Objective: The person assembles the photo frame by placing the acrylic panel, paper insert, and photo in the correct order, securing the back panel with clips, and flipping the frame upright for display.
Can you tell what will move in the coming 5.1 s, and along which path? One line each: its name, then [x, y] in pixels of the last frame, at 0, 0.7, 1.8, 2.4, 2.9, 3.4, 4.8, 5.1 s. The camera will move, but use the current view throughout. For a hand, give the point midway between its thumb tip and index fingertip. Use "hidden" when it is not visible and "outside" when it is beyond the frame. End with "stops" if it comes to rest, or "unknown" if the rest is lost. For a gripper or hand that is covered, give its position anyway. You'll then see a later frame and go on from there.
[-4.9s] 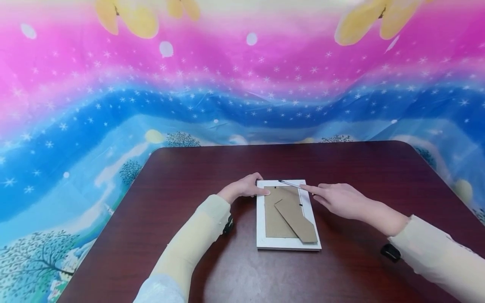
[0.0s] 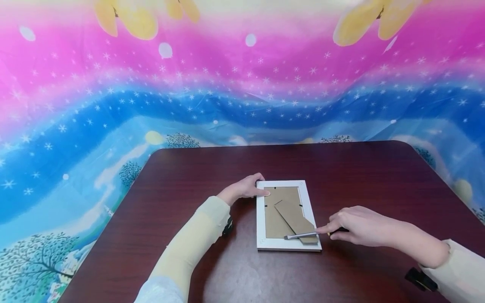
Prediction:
black and yellow screwdriver: [330, 231] [328, 230] [332, 230] [331, 231] [330, 233] [329, 232] [327, 228] [326, 219]
right hand: [326, 238] [325, 236] [328, 236] [327, 237] [326, 238] [326, 238] [324, 233] [322, 221]

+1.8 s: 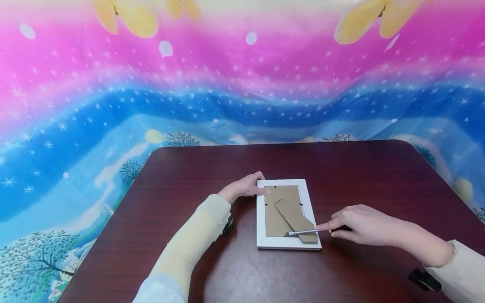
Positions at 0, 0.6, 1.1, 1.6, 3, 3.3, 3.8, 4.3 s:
black and yellow screwdriver: [332, 229] [331, 230] [330, 232] [329, 231] [327, 227] [326, 218] [336, 191] [348, 187]
right hand: [328, 235] [327, 236] [326, 237] [326, 237] [324, 232] [322, 220] [334, 194] [346, 189]

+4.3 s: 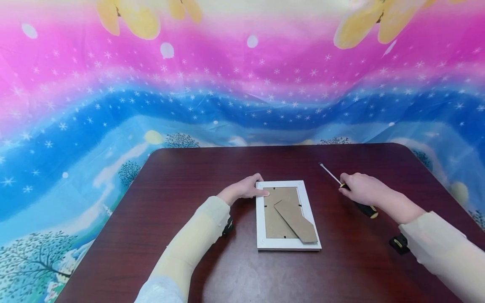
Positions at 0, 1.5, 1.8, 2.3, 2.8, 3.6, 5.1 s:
left hand: [268, 190] [268, 190] [267, 190] [267, 190] [267, 189] [259, 210] [264, 208]
right hand: [345, 191] [347, 197] [348, 198] [344, 183] [324, 185] [308, 205] [307, 208]

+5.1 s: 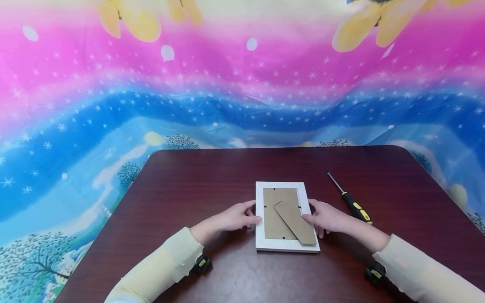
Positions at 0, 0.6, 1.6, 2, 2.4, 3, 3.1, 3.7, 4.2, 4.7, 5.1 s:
white photo frame: [286, 215] [288, 213] [292, 210] [290, 208] [284, 208] [275, 205] [274, 204] [276, 202] [277, 202] [277, 201] [281, 198]
left hand: [263, 210] [263, 211] [277, 215] [278, 210] [278, 207] [279, 203] [279, 204] [284, 209] [286, 209] [285, 207] [271, 194]
right hand: [306, 210] [308, 209] [311, 209] [309, 201] [304, 186] [291, 168] [288, 167] [282, 161] [280, 166] [286, 166] [298, 164]

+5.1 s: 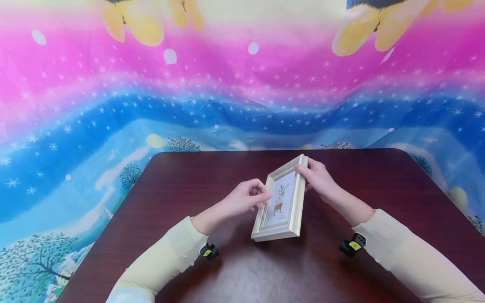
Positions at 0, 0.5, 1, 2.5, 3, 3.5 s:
white photo frame: [282, 200] [282, 198] [282, 198] [282, 210] [281, 210] hidden
left hand: [271, 196] [263, 193] [262, 196] stops
right hand: [298, 166] [303, 165] [302, 167] [304, 190] [301, 191] unknown

